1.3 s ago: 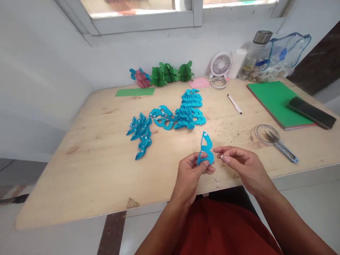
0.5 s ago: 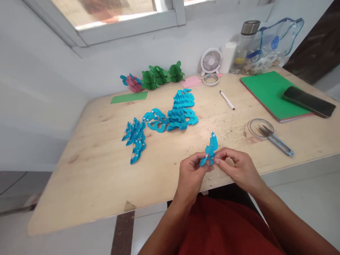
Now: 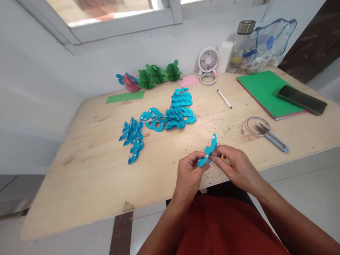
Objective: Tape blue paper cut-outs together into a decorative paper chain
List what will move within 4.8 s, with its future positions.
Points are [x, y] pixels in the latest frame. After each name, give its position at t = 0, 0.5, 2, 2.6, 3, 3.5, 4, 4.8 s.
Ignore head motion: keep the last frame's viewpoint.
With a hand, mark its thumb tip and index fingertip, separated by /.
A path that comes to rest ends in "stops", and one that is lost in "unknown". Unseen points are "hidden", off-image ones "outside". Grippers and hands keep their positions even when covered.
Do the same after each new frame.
blue paper cut-out: [208, 152] [207, 153] [209, 152] [203, 153] [203, 154] [130, 148] [119, 158] [123, 161]
left hand: [212, 160]/[212, 160] [207, 163]/[209, 161] [209, 165]/[211, 157] [200, 160]/[200, 161] [203, 162]/[202, 165] [130, 151]/[132, 154] [119, 160]/[114, 158] [107, 167]/[106, 162]
right hand: [213, 157]/[213, 163] [211, 158]/[211, 164] [210, 156]/[211, 162] [205, 154]/[204, 161] [203, 152]/[207, 160] [209, 152]/[205, 155] [219, 141]/[215, 142] [193, 117]/[195, 115]

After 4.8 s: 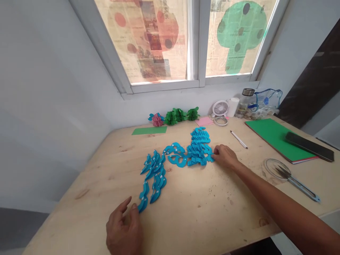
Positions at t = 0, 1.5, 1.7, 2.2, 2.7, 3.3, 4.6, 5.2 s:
blue paper cut-out: [209, 155] [233, 181] [233, 184] [230, 186] [233, 187] [244, 186] [247, 183] [254, 185]
thread snips with blue-grey handle: [297, 183] [297, 183] [297, 183] [292, 177] [280, 180] [267, 182] [263, 186] [265, 186]
left hand: [134, 206]/[131, 199] [234, 175]/[231, 172] [234, 174]/[232, 178] [230, 176]/[229, 179] [234, 178]/[233, 178] [242, 183]/[247, 179] [246, 173]/[243, 174] [250, 173]/[249, 182]
right hand: [213, 154]/[214, 151] [238, 185]/[238, 189] [246, 185]/[243, 187] [291, 180]/[291, 177] [277, 175]/[272, 181] [266, 179]/[262, 188] [263, 188]/[259, 197] [267, 187]/[262, 196]

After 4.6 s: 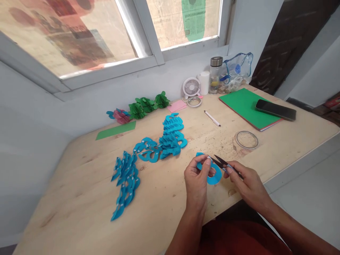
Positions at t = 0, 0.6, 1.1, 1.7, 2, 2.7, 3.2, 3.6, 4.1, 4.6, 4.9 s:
blue paper cut-out: [210, 169] [217, 169] [217, 173] [209, 184] [211, 193] [220, 191] [223, 187] [218, 192] [213, 196] [215, 190] [213, 182]
thread snips with blue-grey handle: [227, 166] [230, 166] [261, 144] [258, 149] stops
left hand: [210, 158]/[209, 158] [214, 158]/[215, 165] [215, 162]/[218, 167] [212, 175]/[212, 178] [215, 184]/[214, 187] [227, 187]/[224, 186] [231, 193]/[230, 183] [217, 194]/[225, 192] [213, 195]/[221, 190] [216, 193]/[221, 183] [217, 188]/[216, 172]
right hand: [228, 169]/[225, 176] [231, 166]/[228, 174] [260, 145]/[258, 143] [226, 168]/[222, 167] [221, 180]/[212, 181] [232, 169]/[229, 169] [222, 171]/[218, 157] [215, 173]/[214, 159] [213, 173]/[212, 164] [213, 173]/[215, 162] [220, 166]/[219, 161]

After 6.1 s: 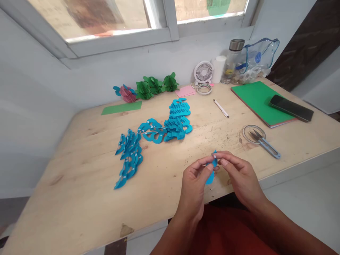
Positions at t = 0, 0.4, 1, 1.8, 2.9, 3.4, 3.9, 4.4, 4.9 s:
blue paper cut-out: [212, 168] [213, 167] [210, 170] [209, 171] [214, 171] stops
left hand: [214, 164]/[215, 158] [216, 163]/[217, 160] [213, 165]/[213, 166] [213, 168]/[213, 170] [215, 171]/[215, 170] [215, 169]/[217, 164] [216, 169]/[215, 168] [213, 170]/[213, 170] [212, 170]/[213, 173]
right hand: [221, 161]/[215, 157] [222, 165]/[213, 160] [219, 170]/[208, 163] [221, 171]/[209, 165] [221, 167]/[221, 170] [217, 163]/[218, 165] [216, 164]/[217, 166] [217, 167]/[217, 169] [217, 169]/[216, 172]

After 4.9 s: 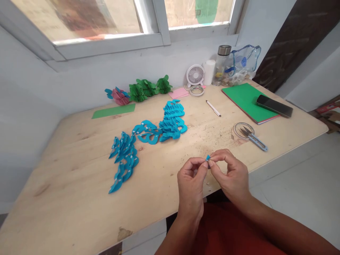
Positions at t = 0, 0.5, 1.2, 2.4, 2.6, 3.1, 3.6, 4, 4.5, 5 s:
blue paper cut-out: [207, 166] [207, 171] [205, 167] [215, 169] [212, 165] [204, 161] [200, 161] [207, 159] [210, 159] [204, 164]
left hand: [207, 163]/[208, 165] [208, 163]/[208, 166] [205, 165]/[206, 167] [216, 170]/[219, 167] [212, 163]/[213, 157] [205, 165]/[204, 153] [201, 165]/[199, 152] [209, 162]/[207, 151] [213, 163]/[208, 151] [207, 167]/[194, 150]
right hand: [212, 162]/[211, 164] [212, 162]/[211, 166] [213, 165]/[206, 167] [214, 154]/[214, 159] [220, 152]/[216, 151] [213, 167]/[208, 169] [209, 168]/[203, 170] [214, 165]/[212, 169] [219, 157]/[218, 160] [208, 158]/[207, 161]

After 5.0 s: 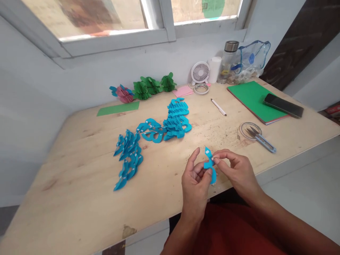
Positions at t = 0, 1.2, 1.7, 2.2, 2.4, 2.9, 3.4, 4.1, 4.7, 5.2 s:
blue paper cut-out: [210, 165] [215, 162] [213, 165] [210, 163] [211, 162] [217, 157] [206, 158] stops
thread snips with blue-grey handle: [261, 140] [261, 140] [261, 140] [261, 140] [261, 140] [261, 140] [260, 139] [284, 138] [285, 142] [251, 144]
thin roll of tape: [251, 130] [251, 130] [251, 130] [251, 130] [251, 130] [251, 130] [251, 130] [252, 131] [250, 137] [231, 163]
left hand: [214, 168]/[199, 150] [218, 164]/[220, 171] [216, 166]/[218, 173] [213, 166]/[215, 173] [214, 165]/[216, 172] [219, 170]/[218, 165] [206, 166]/[208, 166] [255, 146]/[257, 145] [250, 142]/[256, 131] [229, 163]/[231, 154]
right hand: [214, 159]/[213, 161] [223, 163]/[221, 164] [223, 167]/[218, 167] [224, 170]/[214, 166] [227, 164]/[219, 161] [222, 161]/[222, 165] [258, 142]/[258, 137] [282, 137]/[279, 135] [284, 140]/[273, 136] [248, 144]/[237, 143]

